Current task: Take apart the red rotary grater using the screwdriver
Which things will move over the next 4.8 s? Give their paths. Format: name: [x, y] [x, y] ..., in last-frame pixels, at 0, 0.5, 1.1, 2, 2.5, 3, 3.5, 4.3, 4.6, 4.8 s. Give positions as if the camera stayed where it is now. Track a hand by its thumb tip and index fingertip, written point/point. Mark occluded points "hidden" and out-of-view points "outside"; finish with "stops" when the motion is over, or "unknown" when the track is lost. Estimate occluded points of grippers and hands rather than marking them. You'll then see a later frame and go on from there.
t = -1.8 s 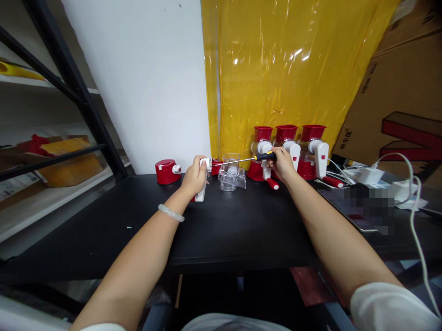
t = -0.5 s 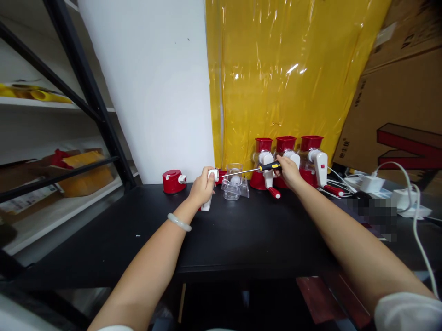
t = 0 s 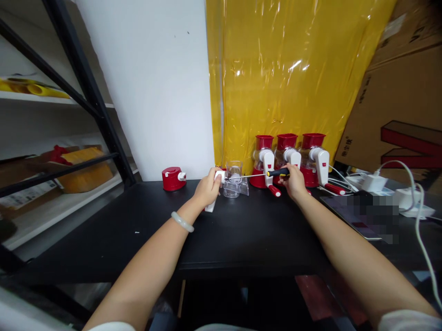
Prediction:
right hand: [286, 163]/[284, 168] [283, 168]/[284, 169] [282, 169]/[282, 169] [281, 169]/[281, 170] [284, 163]/[280, 170] [278, 169]/[279, 169] [281, 164]/[277, 172] [283, 163]/[278, 172] [276, 170]/[278, 171] [278, 170]/[278, 171]

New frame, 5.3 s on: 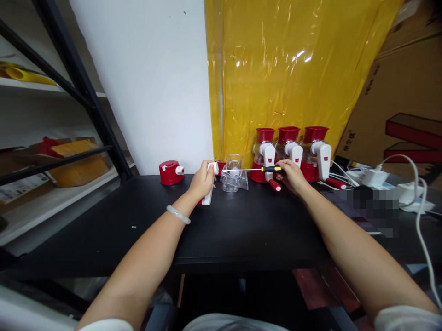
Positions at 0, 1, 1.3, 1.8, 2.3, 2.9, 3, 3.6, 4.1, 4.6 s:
right hand: [277, 163]/[279, 165] [277, 165]/[279, 164] [288, 155]/[279, 166] [277, 163]/[279, 164] [292, 154]/[280, 165] [278, 163]/[278, 164] [282, 158]/[278, 165] [276, 166]/[278, 164] [276, 162]/[277, 166] [276, 168]/[278, 162]

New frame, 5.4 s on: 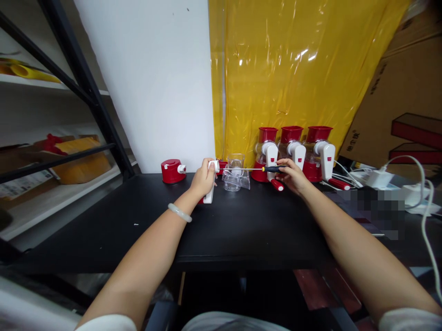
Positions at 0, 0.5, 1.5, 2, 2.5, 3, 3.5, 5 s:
right hand: [277, 167]/[278, 164] [278, 162]/[278, 164] [279, 161]/[280, 163] [282, 158]/[282, 163] [285, 155]/[281, 164] [289, 155]/[282, 163] [285, 159]/[282, 164] [289, 154]/[280, 164]

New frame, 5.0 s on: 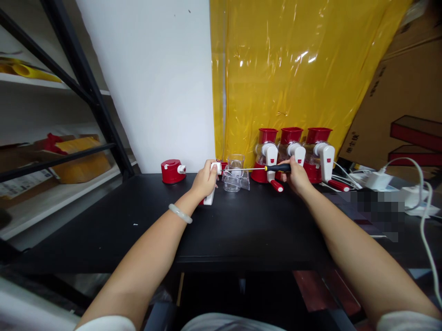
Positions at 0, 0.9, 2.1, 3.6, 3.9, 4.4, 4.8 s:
right hand: [289, 156]/[280, 165] [281, 165]/[283, 164] [279, 167]/[283, 162] [279, 161]/[280, 168] [281, 161]/[283, 165] stops

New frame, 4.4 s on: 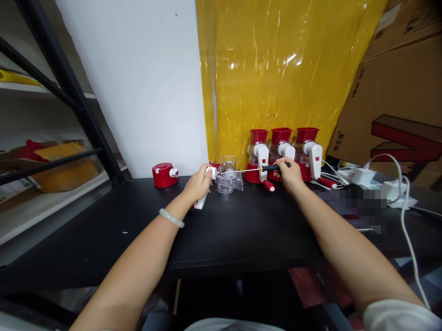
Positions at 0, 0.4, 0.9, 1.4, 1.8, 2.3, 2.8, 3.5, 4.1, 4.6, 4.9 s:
left hand: [211, 170]/[214, 171] [212, 171]/[214, 171] [211, 170]/[214, 171] [205, 164]/[211, 168] stops

